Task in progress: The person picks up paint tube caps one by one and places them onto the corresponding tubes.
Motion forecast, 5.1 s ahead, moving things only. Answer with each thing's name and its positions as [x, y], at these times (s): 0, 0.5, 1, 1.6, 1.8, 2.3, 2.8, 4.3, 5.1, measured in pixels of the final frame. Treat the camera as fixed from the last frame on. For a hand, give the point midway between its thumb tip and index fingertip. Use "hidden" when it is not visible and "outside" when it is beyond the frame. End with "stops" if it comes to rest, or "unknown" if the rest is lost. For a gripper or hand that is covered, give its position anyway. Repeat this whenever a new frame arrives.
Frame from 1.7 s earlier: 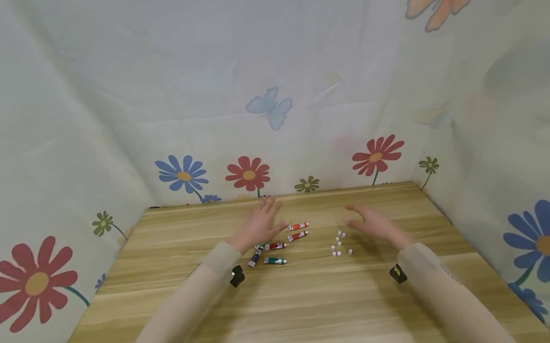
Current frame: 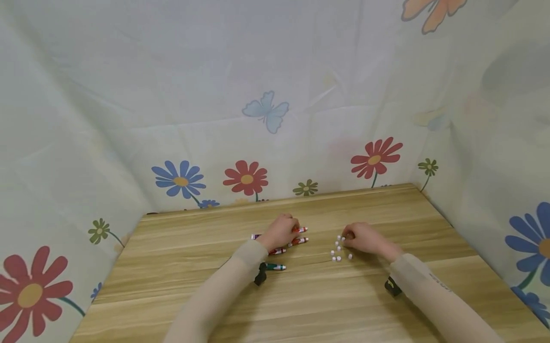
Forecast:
orange paint tube: [299, 231] [299, 231] [293, 212] [282, 183] [284, 180] [286, 173] [286, 186] [286, 210] [286, 205]
small white cap: [343, 238] [343, 239] [349, 223] [354, 188] [352, 185] [343, 173] [327, 181] [304, 206] [305, 203]
left hand: [294, 230] [293, 231] [289, 212] [280, 184] [282, 181] [282, 173] [283, 186] [283, 209] [286, 207]
right hand: [335, 238] [335, 238] [340, 223] [346, 188] [344, 185] [335, 173] [320, 183] [299, 208] [299, 200]

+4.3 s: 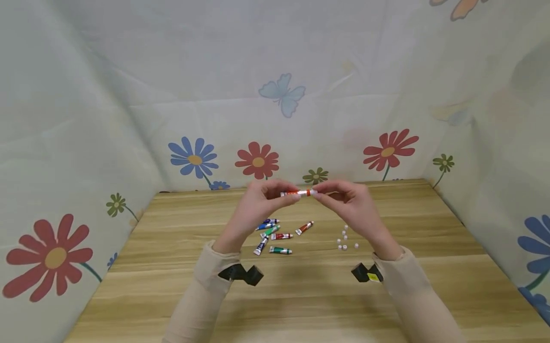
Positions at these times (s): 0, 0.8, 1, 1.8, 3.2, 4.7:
orange paint tube: [297, 193] [299, 191] [297, 189] [296, 192] [299, 196] [301, 168]
small white cap: [315, 192] [316, 189] [314, 188] [313, 191] [315, 193] [315, 167]
left hand: [294, 194] [297, 192] [292, 190] [294, 194] [296, 198] [290, 169]
right hand: [309, 194] [310, 186] [312, 183] [308, 192] [308, 196] [308, 166]

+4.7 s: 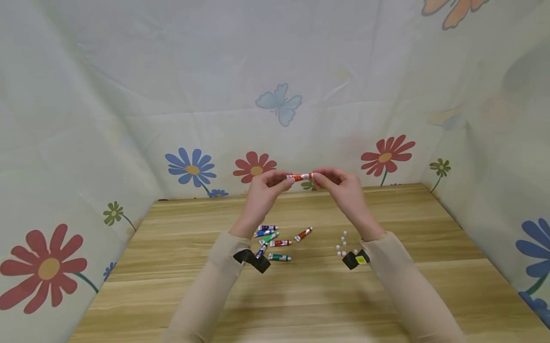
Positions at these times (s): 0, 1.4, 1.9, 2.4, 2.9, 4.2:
orange paint tube: [299, 177] [300, 189] [299, 200] [299, 204] stops
small white cap: [313, 175] [311, 187] [309, 199] [308, 204] stops
left hand: [288, 178] [288, 189] [287, 202] [286, 205] [285, 206] [285, 196]
right hand: [307, 175] [306, 186] [304, 197] [304, 202] [303, 203] [313, 195]

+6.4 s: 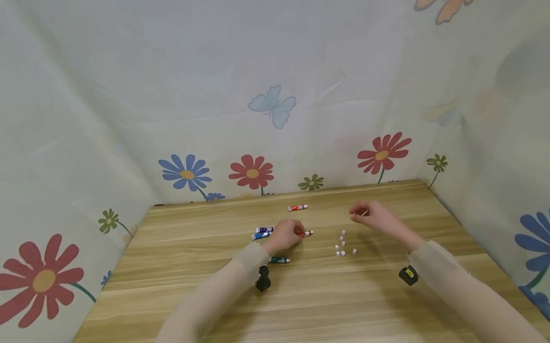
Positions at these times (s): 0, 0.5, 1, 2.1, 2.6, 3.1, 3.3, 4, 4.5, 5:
reddish-brown paint tube: [303, 234] [303, 235] [303, 233] [299, 217] [295, 200] [291, 192] [290, 190] [288, 194] [291, 199] [295, 204]
small white cap: [354, 251] [354, 251] [354, 251] [356, 234] [359, 208] [356, 196] [354, 191] [340, 194] [327, 199] [319, 202]
left hand: [298, 234] [299, 234] [298, 235] [296, 218] [292, 202] [287, 193] [284, 190] [282, 196] [285, 201] [289, 206]
right hand: [343, 215] [345, 232] [345, 250] [347, 234] [350, 208] [348, 195] [345, 191] [333, 195] [321, 200] [312, 204]

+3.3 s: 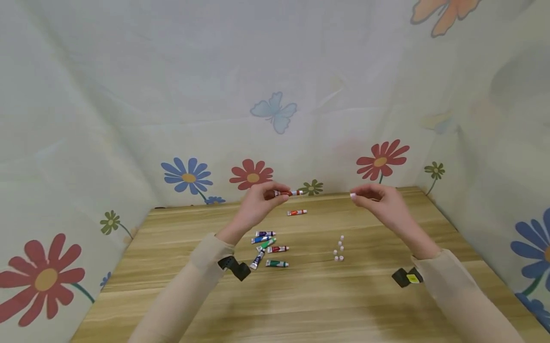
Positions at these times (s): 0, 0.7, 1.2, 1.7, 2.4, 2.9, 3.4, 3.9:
reddish-brown paint tube: [290, 193] [287, 198] [291, 202] [294, 207] [294, 213] [293, 216] stops
small white cap: [352, 195] [339, 198] [326, 203] [318, 205] [311, 212] [309, 214] stops
left hand: [284, 194] [282, 199] [285, 203] [289, 208] [290, 214] [290, 218] stops
right hand: [344, 195] [331, 199] [320, 203] [311, 207] [306, 213] stops

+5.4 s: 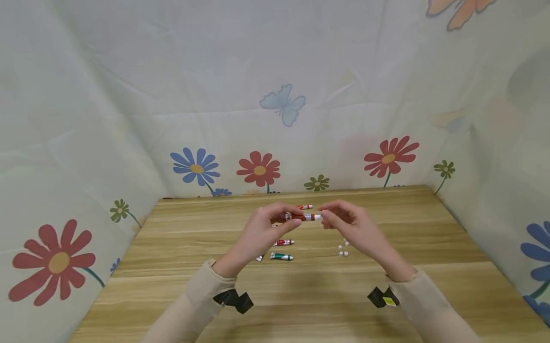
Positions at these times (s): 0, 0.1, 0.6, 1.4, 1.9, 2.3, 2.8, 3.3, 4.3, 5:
reddish-brown paint tube: [302, 217] [301, 217] [302, 217] [300, 220] [303, 219] [302, 212] [303, 205] [304, 197] [303, 191] [302, 199]
small white cap: [319, 217] [317, 218] [318, 217] [316, 219] [319, 219] [318, 212] [319, 204] [318, 196] [314, 190] [312, 198]
left hand: [296, 218] [296, 218] [297, 219] [295, 220] [299, 220] [298, 213] [294, 204] [289, 195] [289, 190] [289, 198]
right hand: [314, 214] [313, 216] [313, 219] [310, 220] [311, 221] [312, 214] [313, 206] [311, 197] [308, 190] [307, 198]

